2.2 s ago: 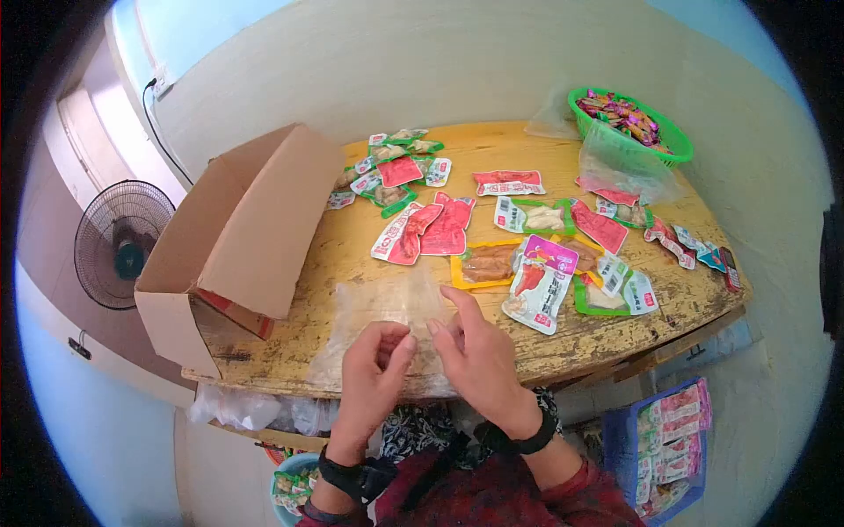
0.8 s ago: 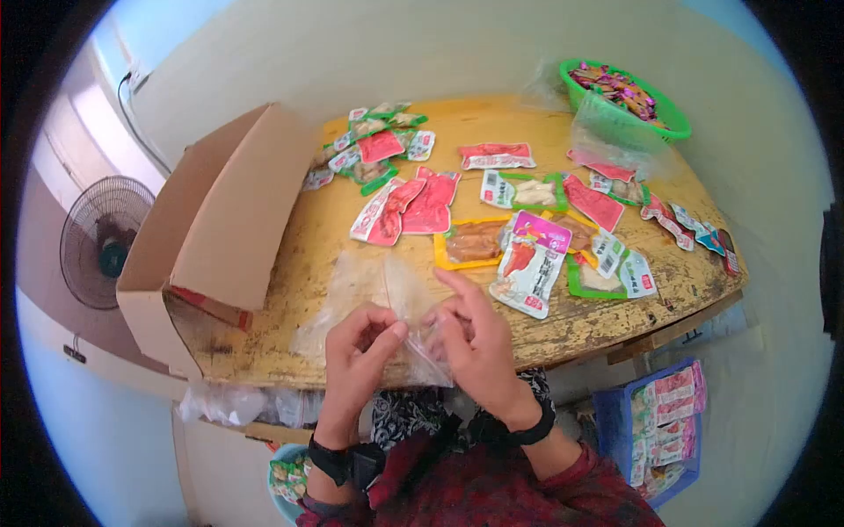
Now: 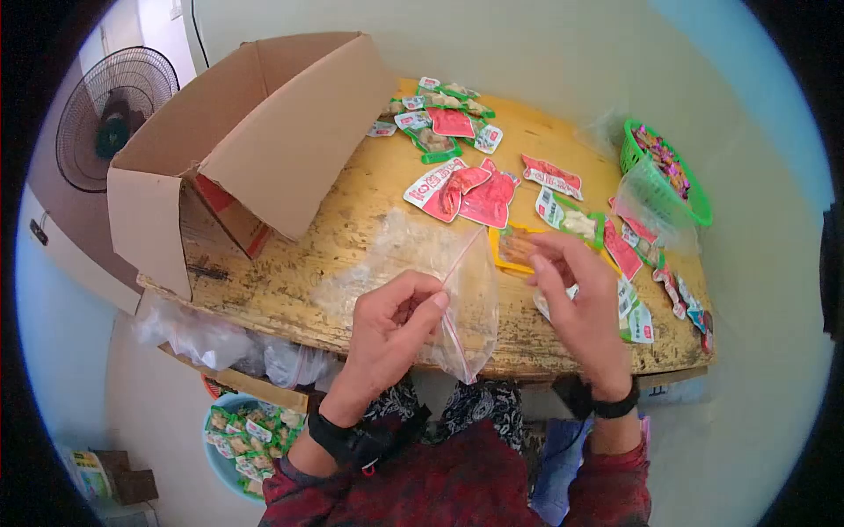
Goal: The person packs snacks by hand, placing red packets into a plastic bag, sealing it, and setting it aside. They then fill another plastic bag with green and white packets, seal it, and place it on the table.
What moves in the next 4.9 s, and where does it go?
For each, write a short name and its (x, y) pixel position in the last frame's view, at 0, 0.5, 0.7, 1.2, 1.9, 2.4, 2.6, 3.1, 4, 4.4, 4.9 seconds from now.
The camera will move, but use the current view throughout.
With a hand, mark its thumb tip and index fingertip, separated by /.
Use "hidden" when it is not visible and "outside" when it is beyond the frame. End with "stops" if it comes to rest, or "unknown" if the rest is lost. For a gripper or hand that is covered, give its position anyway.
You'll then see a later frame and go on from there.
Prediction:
clear zip bag: (419, 283) (421, 278) (419, 276) (417, 275) (412, 276) (405, 279) (399, 282) (412, 281) (408, 293) stops
red snack packet: (442, 188) (441, 190) (441, 194) (451, 159) (521, 324) (422, 286) (379, 290) (381, 288) (395, 295) (409, 311) (409, 311)
red snack packet: (489, 195) (489, 195) (489, 195) (489, 195) (489, 195) (489, 195) (489, 195) (489, 195) (504, 168) (562, 238) (536, 294)
left hand: (441, 298)/(445, 299) (449, 311)/(447, 307) (447, 313)/(448, 308) (450, 307)/(448, 303) (459, 314)/(459, 313) (474, 325)/(474, 321) (462, 318)/(462, 312) (447, 317)/(445, 316) (446, 333)/(448, 323) (385, 311)/(396, 292) (449, 311)/(445, 288)
right hand: (539, 263)/(535, 246) (477, 178)/(458, 161) (468, 188)/(437, 165) (489, 163)/(491, 160) (563, 314)/(559, 308) (499, 300)/(489, 291) (481, 323)/(468, 307) (535, 190)/(499, 166) (526, 193)/(531, 170) (565, 274)/(573, 260) (559, 337)/(558, 307)

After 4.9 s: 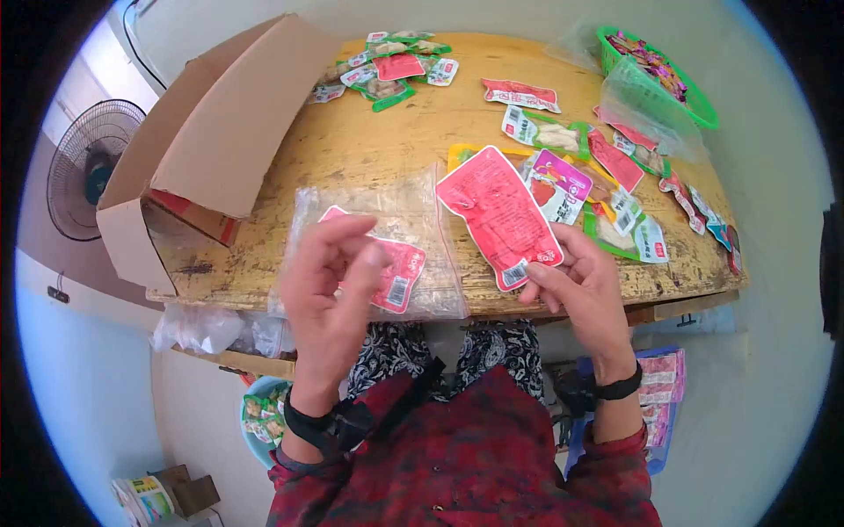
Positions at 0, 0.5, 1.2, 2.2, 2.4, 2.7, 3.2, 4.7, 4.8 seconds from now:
clear zip bag: (382, 244) (365, 231) (359, 228) (400, 244) (403, 255) (400, 271) (394, 261) (392, 246) (394, 245)
red snack packet: (382, 263) (335, 248) (344, 244) (410, 277) (418, 290) (415, 306) (403, 303) (415, 292) (416, 292)
red snack packet: (498, 217) (528, 232) (466, 258) (376, 219) (378, 235) (374, 259) (364, 245) (377, 233) (378, 232)
left hand: (372, 250)/(367, 227) (448, 268)/(416, 266) (423, 272)/(415, 272) (330, 236)/(292, 186) (324, 222)/(287, 183) (332, 236)/(326, 205) (307, 215)/(303, 192) (416, 288)/(410, 228) (417, 290)/(410, 229)
right hand: (532, 263)/(531, 229) (581, 260)/(572, 251) (528, 259)/(524, 262) (442, 208)/(451, 207) (438, 218)/(445, 218) (418, 235)/(429, 221) (442, 270)/(435, 256) (624, 180)/(631, 157) (622, 181)/(632, 150)

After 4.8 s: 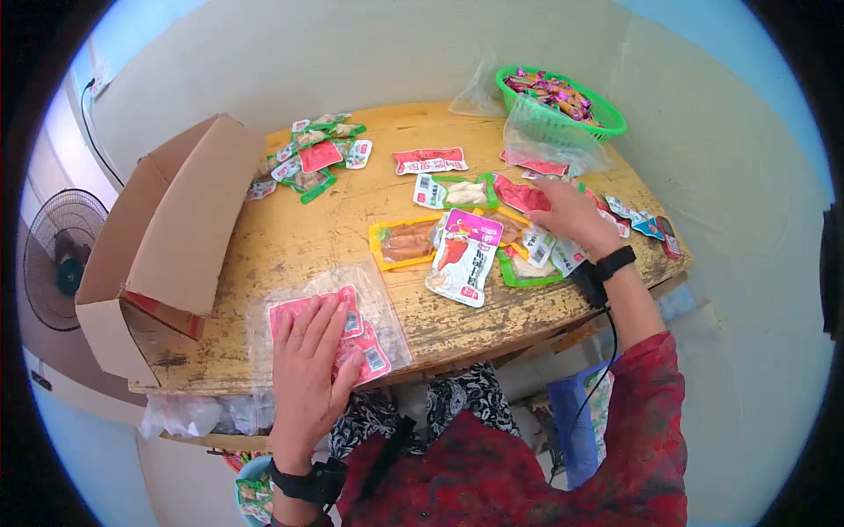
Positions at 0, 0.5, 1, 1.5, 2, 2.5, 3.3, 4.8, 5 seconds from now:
clear zip bag: (332, 323) (332, 327) (317, 334) (317, 334) (317, 334) (315, 333) (288, 349) (313, 318) (312, 320)
red snack packet: (359, 358) (359, 358) (324, 367) (324, 367) (324, 367) (297, 372) hidden hidden hidden
red snack packet: (316, 314) (316, 314) (307, 322) (307, 322) (307, 322) (312, 318) (282, 325) (309, 297) (308, 300)
red snack packet: (521, 195) (542, 190) (412, 287) (418, 408) (478, 287) (430, 313) (298, 359) (278, 349) (276, 351)
red snack packet: (535, 163) (535, 163) (535, 163) (535, 163) (535, 163) (535, 163) (535, 163) (502, 162) (498, 154)
left hand: (357, 357)/(342, 308) (357, 357)/(341, 310) (396, 369)/(351, 303) (418, 431)/(418, 393) (399, 348)/(364, 318) (399, 342)/(371, 327) (381, 347)/(372, 335) (359, 330)/(356, 325) (361, 329)/(356, 326)
right hand: (533, 216)/(538, 184) (540, 205)/(551, 179) (449, 315)/(455, 287) (452, 380)/(444, 350) (538, 282)/(535, 284) (491, 305)/(489, 305) (380, 338)/(376, 315) (525, 188)/(527, 177) (529, 185)/(523, 167)

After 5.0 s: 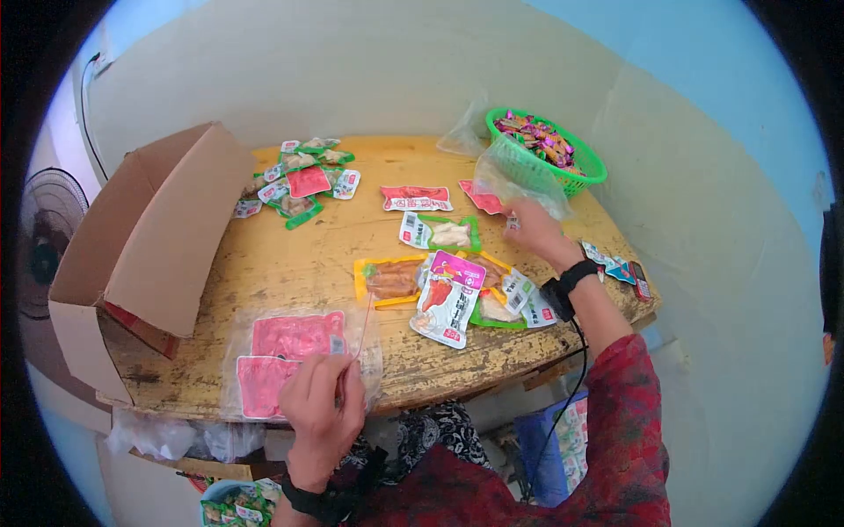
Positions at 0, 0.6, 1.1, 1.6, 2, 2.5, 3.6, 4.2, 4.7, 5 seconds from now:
clear zip bag: (303, 356) (296, 362) (287, 371) (287, 371) (287, 371) (304, 364) (286, 362) (280, 351) (318, 356) (315, 362)
red snack packet: (266, 386) (263, 389) (276, 396) (276, 396) (276, 396) (278, 386) (250, 390) (243, 384) (268, 386) (266, 390)
red snack packet: (484, 198) (487, 204) (409, 380) (331, 364) (441, 336) (405, 365) (281, 342) (276, 338) (305, 339) (307, 344)
left hand: (351, 367)/(347, 364) (357, 372)/(343, 356) (390, 372)/(379, 332) (341, 387)/(332, 354) (359, 388)/(319, 344) (367, 375)/(365, 375) (354, 377)/(346, 371) (343, 383)/(340, 371) stops
right hand: (511, 230)/(506, 211) (504, 198)/(499, 191) (447, 366)/(445, 336) (404, 397)/(418, 337) (499, 349)/(516, 313) (459, 363)/(453, 356) (415, 300)/(412, 301) (413, 197)/(410, 172) (429, 221)/(428, 206) (433, 198)/(438, 198)

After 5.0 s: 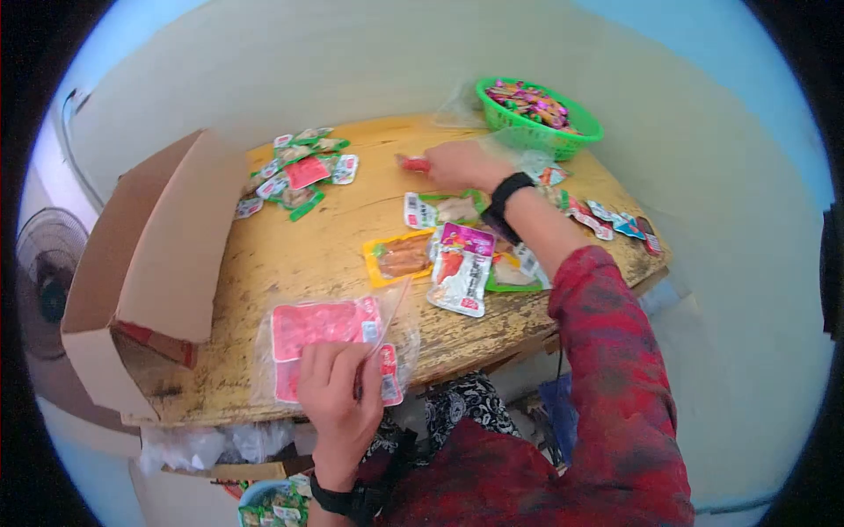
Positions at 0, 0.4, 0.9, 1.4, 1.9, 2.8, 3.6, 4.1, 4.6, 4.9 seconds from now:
clear zip bag: (336, 345) (330, 350) (348, 359) (348, 359) (348, 359) (318, 370) (275, 359) (275, 356) (315, 357) (326, 361)
red snack packet: (290, 381) (286, 382) (318, 382) (318, 382) (318, 382) hidden hidden hidden hidden hidden
red snack packet: (326, 328) (318, 328) (333, 332) (333, 332) (333, 332) (313, 336) (280, 330) (277, 326) (307, 330) (324, 333)
red snack packet: (417, 165) (431, 209) (444, 309) (462, 425) (480, 332) (312, 373) (273, 371) (267, 368) (288, 377) (308, 382)
red snack packet: (307, 171) (307, 171) (307, 171) (307, 171) (307, 171) (307, 171) (307, 171) (301, 159) (411, 209) (447, 319)
left hand: (371, 360)/(367, 352) (370, 356)/(364, 348) (448, 387)/(410, 353) (455, 453)/(447, 436) (406, 380)/(380, 357) (400, 381)/(395, 373) (362, 383)/(354, 377) (364, 386)/(355, 379) (396, 392)/(362, 368) (442, 367)/(403, 319)
right hand: (433, 171)/(438, 171) (471, 190)/(465, 191) (481, 317)/(470, 299) (486, 421)/(476, 390) (530, 322)/(528, 326) (380, 370)/(367, 357) (334, 175)/(322, 161) (322, 152)/(327, 148) (469, 175)/(455, 194) (483, 336)/(487, 307)

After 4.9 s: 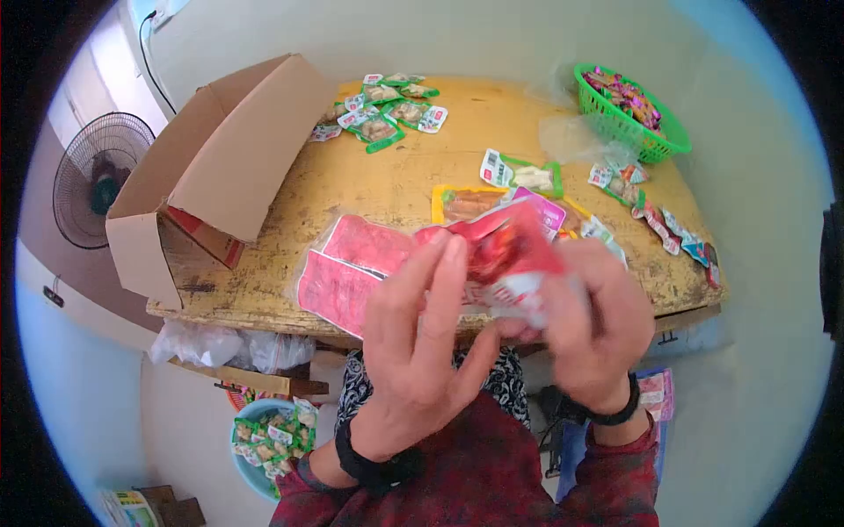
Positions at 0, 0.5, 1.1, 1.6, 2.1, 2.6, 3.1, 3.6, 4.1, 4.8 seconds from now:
clear zip bag: (363, 273) (363, 273) (403, 284) (393, 277) (379, 276) (362, 273) (380, 276) (389, 278) (338, 215) (379, 216)
red snack packet: (369, 244) (384, 248) (399, 253) (390, 251) (359, 243) hidden hidden hidden hidden hidden
red snack packet: (338, 291) (338, 291) (361, 293) (344, 291) (333, 293) (328, 299) (311, 293) (311, 288) hidden hidden
red snack packet: (498, 261) (456, 262) (568, 268) (514, 333) (451, 285) (378, 257) (368, 249) (374, 249) hidden hidden
left hand: (479, 317)/(454, 244) (461, 322)/(429, 270) (453, 344)/(419, 300) (438, 316)/(438, 298) (442, 321)/(450, 298) (450, 328)/(454, 304) (425, 334)/(394, 269) (404, 331)/(394, 267) (332, 266)/(314, 219) (395, 266)/(355, 211)
right hand: (531, 285)/(543, 257) (561, 321)/(589, 276) (604, 311)/(602, 302) (565, 338)/(559, 337) (512, 283)/(499, 285) (442, 275)/(444, 242) (441, 274)/(438, 241) (480, 270)/(470, 231) (406, 115)/(386, 102) (472, 158)/(486, 116)

